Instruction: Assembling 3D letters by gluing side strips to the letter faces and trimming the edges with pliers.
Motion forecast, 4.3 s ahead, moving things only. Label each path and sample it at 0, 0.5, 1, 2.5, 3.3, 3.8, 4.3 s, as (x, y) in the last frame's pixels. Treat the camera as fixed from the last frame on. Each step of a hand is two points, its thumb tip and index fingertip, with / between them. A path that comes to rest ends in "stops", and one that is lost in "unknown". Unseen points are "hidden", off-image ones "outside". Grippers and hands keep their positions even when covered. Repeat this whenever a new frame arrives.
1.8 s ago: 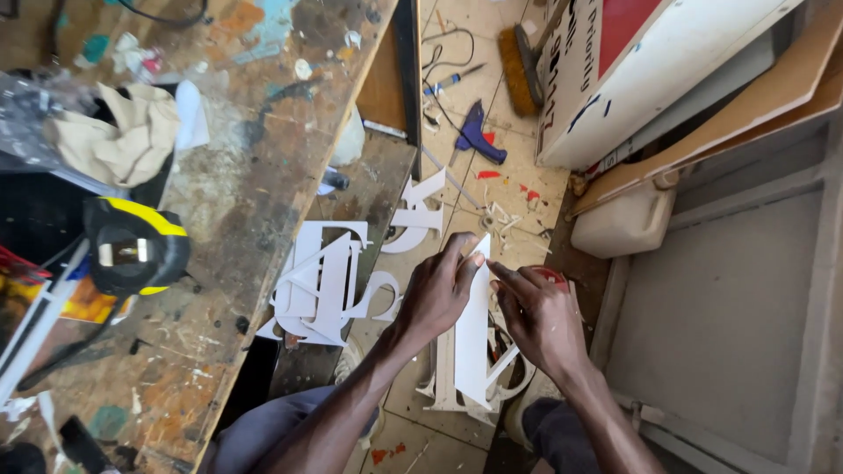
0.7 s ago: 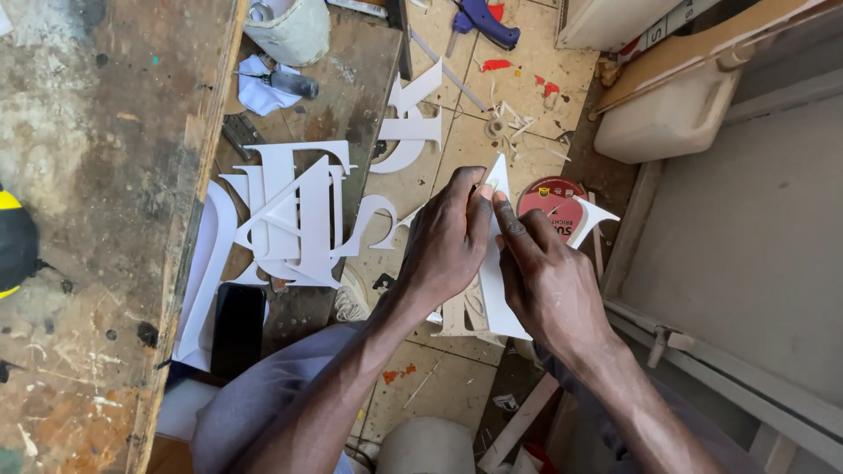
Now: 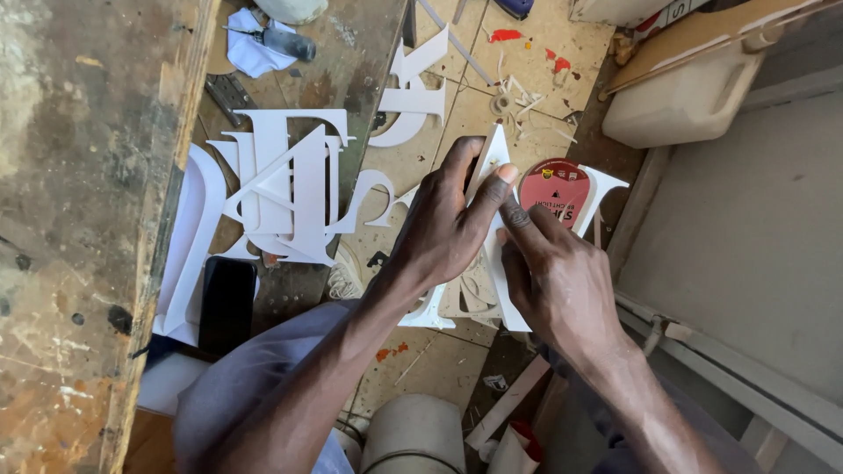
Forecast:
large white letter N: (501, 246) (496, 224) (489, 211) (474, 213) (460, 283) (449, 260) (438, 236)
narrow printed adhesive tape strip: hidden (488, 191) (480, 191) (483, 217) (505, 251) (506, 239) (505, 222)
left hand: (506, 168)/(499, 176) (470, 146)/(463, 173) (457, 141)/(480, 131) (462, 168)/(460, 159) (484, 251)/(491, 208) (473, 222)/(473, 169) (456, 196)/(456, 150)
right hand: (516, 242)/(496, 193) (519, 247)/(499, 195) (513, 252)/(486, 205) (512, 246)/(517, 198) (518, 258)/(508, 243) (531, 252)/(522, 234) (555, 218)/(555, 233)

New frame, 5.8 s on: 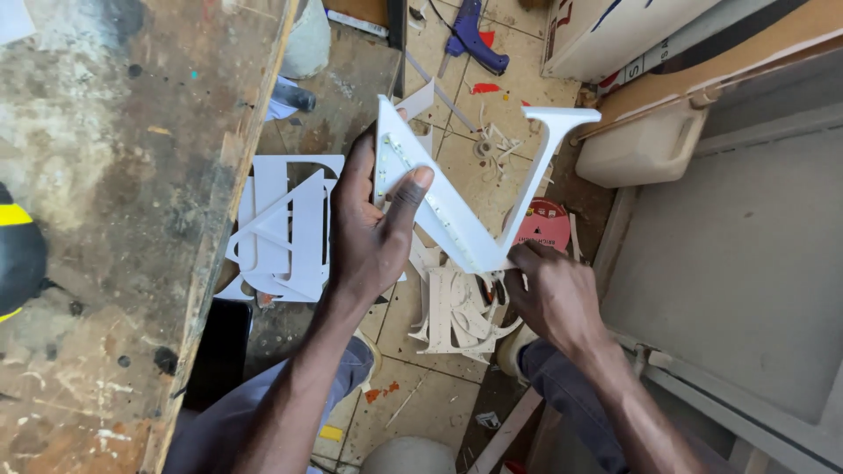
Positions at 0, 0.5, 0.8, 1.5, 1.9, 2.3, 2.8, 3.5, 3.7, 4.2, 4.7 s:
large white letter N: (448, 208) (475, 214) (474, 219) (452, 200) (462, 208) (500, 180) (472, 191) (502, 166) (494, 156) (439, 147) (449, 136)
narrow printed adhesive tape strip: (445, 224) (471, 228) (475, 230) (452, 215) (464, 221) (500, 180) (465, 180) (503, 165) (496, 155) (435, 148) (446, 136)
left hand: (428, 171)/(406, 118) (475, 191)/(459, 152) (468, 187)/(455, 151) (435, 166)/(419, 135) (459, 181)/(440, 128) (479, 192)/(427, 127) (469, 193)/(481, 193) (508, 215)/(476, 203) (505, 208)/(506, 210) (457, 179)/(470, 168) (474, 198)/(472, 179)
right hand: (514, 277)/(512, 270) (479, 257)/(490, 240) (486, 253)/(492, 252) (490, 252)/(500, 204) (489, 255)/(487, 234) (515, 234)/(517, 224) (486, 252)/(487, 241) (505, 238)/(497, 235) (504, 241)/(503, 219) (498, 260)/(490, 230) (498, 257)/(493, 233)

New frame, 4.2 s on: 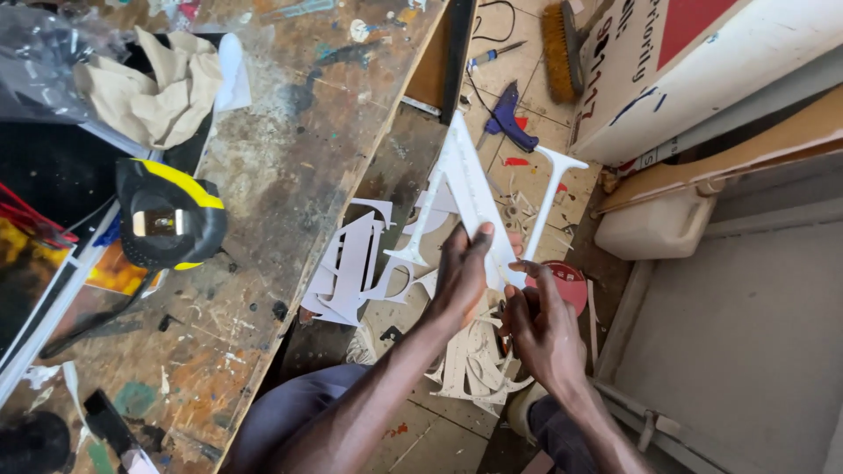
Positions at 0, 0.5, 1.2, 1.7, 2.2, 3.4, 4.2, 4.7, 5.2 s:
large white letter N: (476, 200) (484, 193) (497, 191) (492, 181) (510, 179) (537, 191) (534, 187) (531, 175) (514, 177)
narrow printed adhesive tape strip: (473, 200) (482, 193) (496, 191) (492, 181) (511, 180) (537, 191) (535, 187) (533, 175) (515, 177)
left hand: (488, 226)/(498, 220) (500, 242)/(500, 228) (509, 246)/(499, 221) (499, 251)/(491, 209) (508, 255)/(497, 204) (507, 271)/(509, 211) (507, 270)/(499, 208) (513, 267)/(509, 220) (514, 261)/(510, 228)
right hand: (516, 294)/(511, 269) (516, 292)/(513, 273) (516, 295)/(512, 273) (522, 289)/(518, 279) (526, 284)/(525, 281) (524, 296)/(526, 289) (527, 288)/(523, 277) (537, 283)/(523, 279) (528, 281)/(519, 277)

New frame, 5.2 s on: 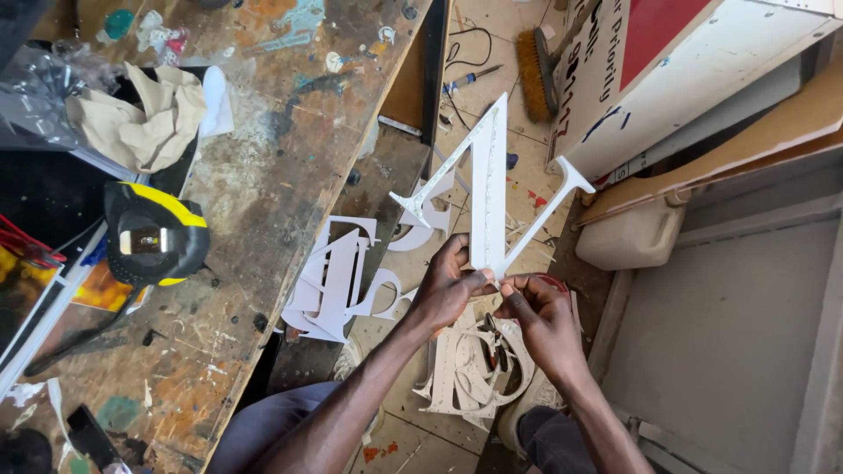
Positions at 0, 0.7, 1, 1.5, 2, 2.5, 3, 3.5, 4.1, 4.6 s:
large white letter N: (489, 191) (493, 185) (493, 198) (500, 191) (528, 215) (538, 228) (551, 243) (567, 264) (560, 265) (513, 212)
narrow printed adhesive tape strip: (489, 191) (493, 185) (494, 198) (501, 192) (528, 215) (538, 228) (551, 243) (567, 264) (560, 265) (507, 218)
left hand: (492, 271)/(488, 240) (484, 263)/(474, 215) (495, 275)/(475, 216) (485, 273)/(469, 216) (493, 288)/(492, 225) (490, 292)/(502, 233) (488, 302)/(512, 242) (492, 314)/(523, 265) (495, 308)/(514, 269) (450, 260)/(468, 216)
right hand: (504, 289)/(496, 286) (496, 298)/(494, 299) (502, 295)/(499, 299) (502, 301)/(498, 297) (508, 297)/(504, 294) (509, 296)/(503, 290) (509, 304)/(507, 304) (507, 315)/(511, 301) (507, 302)/(508, 299) (532, 306)/(527, 298)

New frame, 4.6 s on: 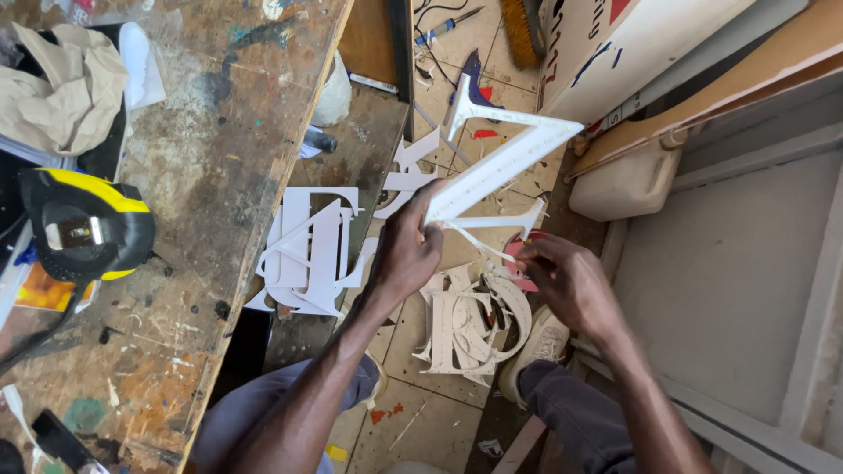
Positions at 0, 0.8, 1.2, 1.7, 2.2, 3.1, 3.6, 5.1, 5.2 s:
large white letter N: (495, 171) (514, 189) (521, 196) (516, 187) (519, 186) (518, 171) (528, 170) (511, 199) (517, 184)
narrow printed adhesive tape strip: (490, 178) (514, 193) (521, 198) (516, 190) (519, 187) (515, 175) (524, 175) (508, 204) (514, 189)
left hand: (433, 227)/(448, 179) (464, 245)/(467, 196) (473, 244)/(478, 196) (468, 241)/(470, 194) (468, 243)/(472, 191) (462, 232)/(465, 182) (463, 223)/(468, 173) (412, 259)/(421, 230) (423, 259)/(442, 232)
right hand: (521, 269)/(516, 261) (497, 244)/(488, 234) (496, 245)/(486, 242) (509, 251)/(483, 245) (507, 257)/(479, 253) (504, 247)/(501, 238) (508, 241)/(501, 228) (487, 273)/(463, 253) (502, 256)/(477, 242)

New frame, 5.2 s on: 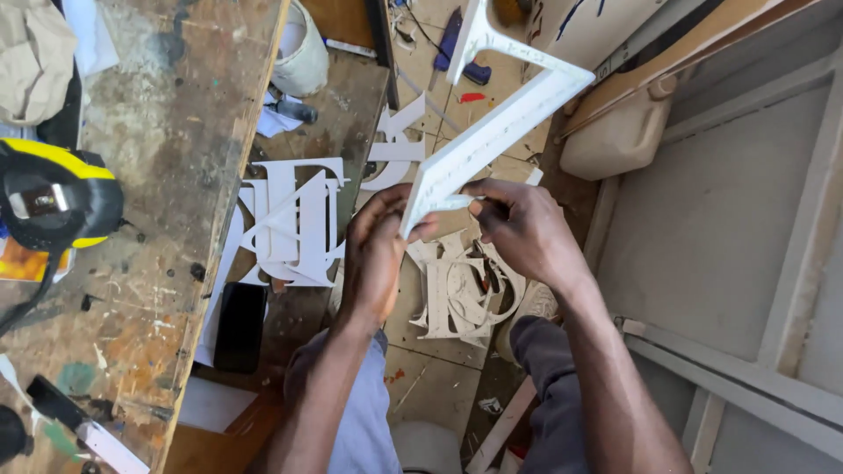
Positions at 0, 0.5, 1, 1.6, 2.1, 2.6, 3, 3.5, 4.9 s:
large white letter N: (490, 136) (515, 138) (501, 143) (494, 139) (477, 114) (471, 90) (467, 88) (463, 79) (454, 66)
narrow printed adhesive tape strip: (487, 141) (509, 141) (495, 142) (488, 136) (468, 114) (460, 94) (460, 88) (457, 82) (450, 66)
left hand: (401, 218)/(419, 191) (472, 184)/(474, 194) (460, 166)/(460, 183) (445, 163)/(457, 179) (419, 150)/(436, 154) (410, 152)/(428, 151) (409, 141)/(426, 140) (407, 139)/(426, 137) (461, 161)/(443, 137)
right hand: (479, 210)/(454, 197) (484, 192)/(463, 181) (465, 197)/(448, 193) (462, 195)/(448, 190) (465, 199)/(454, 202) (468, 205)/(461, 223) (485, 188)/(487, 212) (483, 180)/(487, 206) (496, 189)/(489, 202)

